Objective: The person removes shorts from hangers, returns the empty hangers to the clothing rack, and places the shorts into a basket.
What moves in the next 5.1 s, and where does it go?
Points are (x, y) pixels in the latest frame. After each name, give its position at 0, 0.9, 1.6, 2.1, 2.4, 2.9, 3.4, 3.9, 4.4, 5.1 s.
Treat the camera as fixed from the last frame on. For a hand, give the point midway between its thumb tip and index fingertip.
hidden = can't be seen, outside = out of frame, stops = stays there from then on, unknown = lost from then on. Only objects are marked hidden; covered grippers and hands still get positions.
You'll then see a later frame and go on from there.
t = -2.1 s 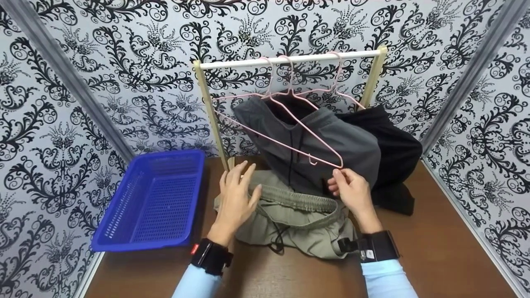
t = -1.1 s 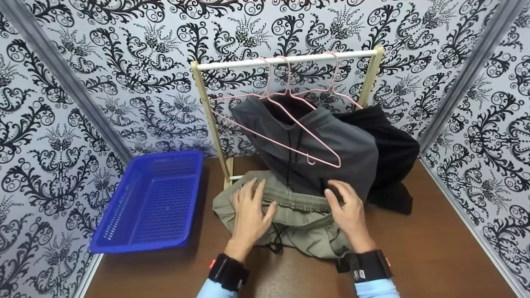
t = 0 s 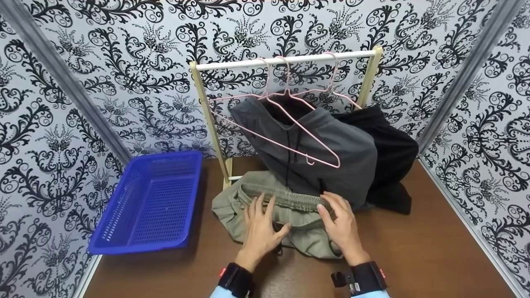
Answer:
olive green shorts: (284, 214) (284, 214) (288, 214) (288, 212) (289, 211) (287, 209) (281, 213) (274, 218) (265, 220) (262, 203)
left hand: (283, 212) (291, 218) (297, 215) (300, 214) (300, 214) (298, 216) (286, 224) (273, 225) (260, 218) (241, 209)
right hand: (322, 204) (321, 206) (316, 207) (311, 208) (310, 208) (308, 209) (306, 211) (300, 214) (298, 216) (296, 215)

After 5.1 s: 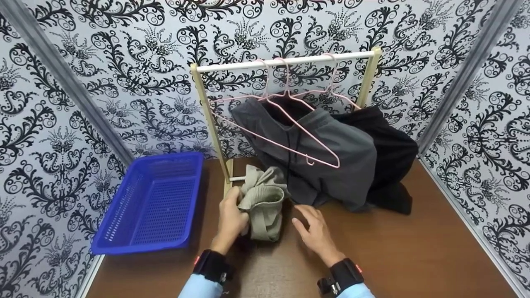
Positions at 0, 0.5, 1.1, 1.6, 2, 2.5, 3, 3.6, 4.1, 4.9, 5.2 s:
olive green shorts: (262, 203) (253, 191) (231, 176) (208, 166) (190, 165) (172, 173) (160, 189) (168, 206) (164, 203) stops
left hand: (242, 209) (230, 198) (205, 187) (181, 180) (163, 180) (144, 188) (140, 201) (160, 215) (173, 216) (177, 224) (172, 228)
right hand: (296, 215) (294, 214) (295, 212) (296, 212) (297, 213) (298, 214) (300, 213) (300, 214) (300, 214) (305, 211) (307, 209)

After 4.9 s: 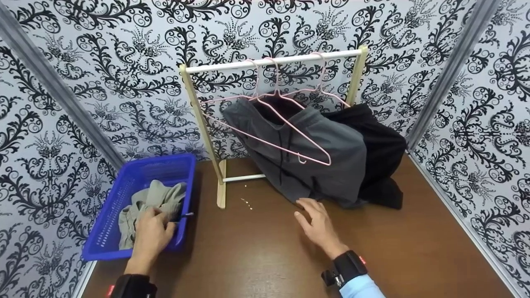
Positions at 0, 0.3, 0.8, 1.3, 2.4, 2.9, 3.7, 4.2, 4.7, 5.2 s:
left hand: (171, 227) (165, 231) (179, 219) (202, 196) (236, 178) (246, 173) (256, 161) (260, 163) (263, 166) (266, 168)
right hand: (298, 209) (300, 208) (306, 199) (311, 188) (320, 179) (327, 165) (341, 137) stops

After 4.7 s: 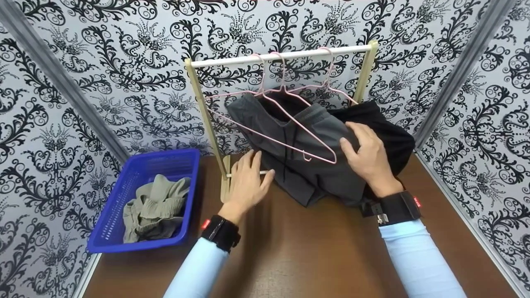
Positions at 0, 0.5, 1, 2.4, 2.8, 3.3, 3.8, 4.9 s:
gray shorts: (309, 147) (309, 148) (307, 147) (308, 147) (308, 146) (311, 145) (316, 146) (316, 159)
pink wire hanger: (283, 89) (283, 89) (282, 90) (290, 88) (294, 87) (299, 84) (304, 87) (313, 100)
left hand: (267, 163) (271, 165) (272, 166) (273, 168) (273, 169) (273, 170) (272, 170) (270, 173)
right hand: (346, 133) (346, 132) (345, 134) (356, 132) (358, 131) (365, 131) (368, 137) (371, 155)

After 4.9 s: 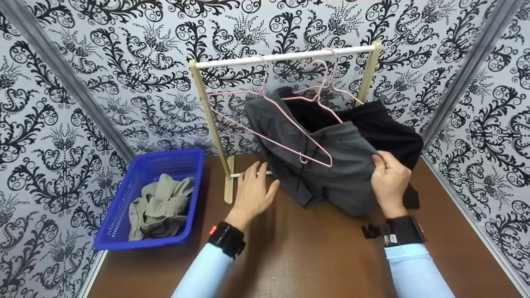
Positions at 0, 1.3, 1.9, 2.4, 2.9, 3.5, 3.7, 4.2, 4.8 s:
gray shorts: (319, 160) (315, 177) (314, 187) (310, 196) (307, 203) (305, 208) stops
pink wire hanger: (316, 101) (321, 129) (315, 143) (309, 155) (304, 165) (296, 175) (295, 177) (291, 181) (286, 186)
left hand: (273, 174) (268, 177) (267, 178) (266, 181) (265, 182) (262, 184) (261, 184) (255, 186) (250, 192)
right hand: (375, 155) (377, 182) (371, 191) (368, 200) (363, 206) (358, 212) stops

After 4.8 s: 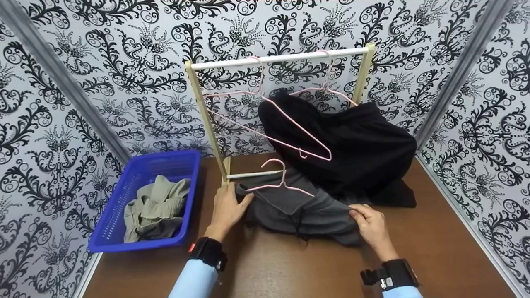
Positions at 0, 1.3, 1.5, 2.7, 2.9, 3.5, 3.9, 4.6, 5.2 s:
gray shorts: (297, 210) (289, 218) (287, 220) (290, 222) (292, 222) (293, 222) (292, 222) stops
pink wire hanger: (282, 186) (289, 186) (287, 191) (287, 196) (288, 196) stops
left hand: (246, 192) (242, 190) (242, 193) (236, 192) (237, 195) (233, 195) (230, 194) (217, 192) (209, 192)
right hand: (351, 212) (339, 210) (338, 217) (340, 226) stops

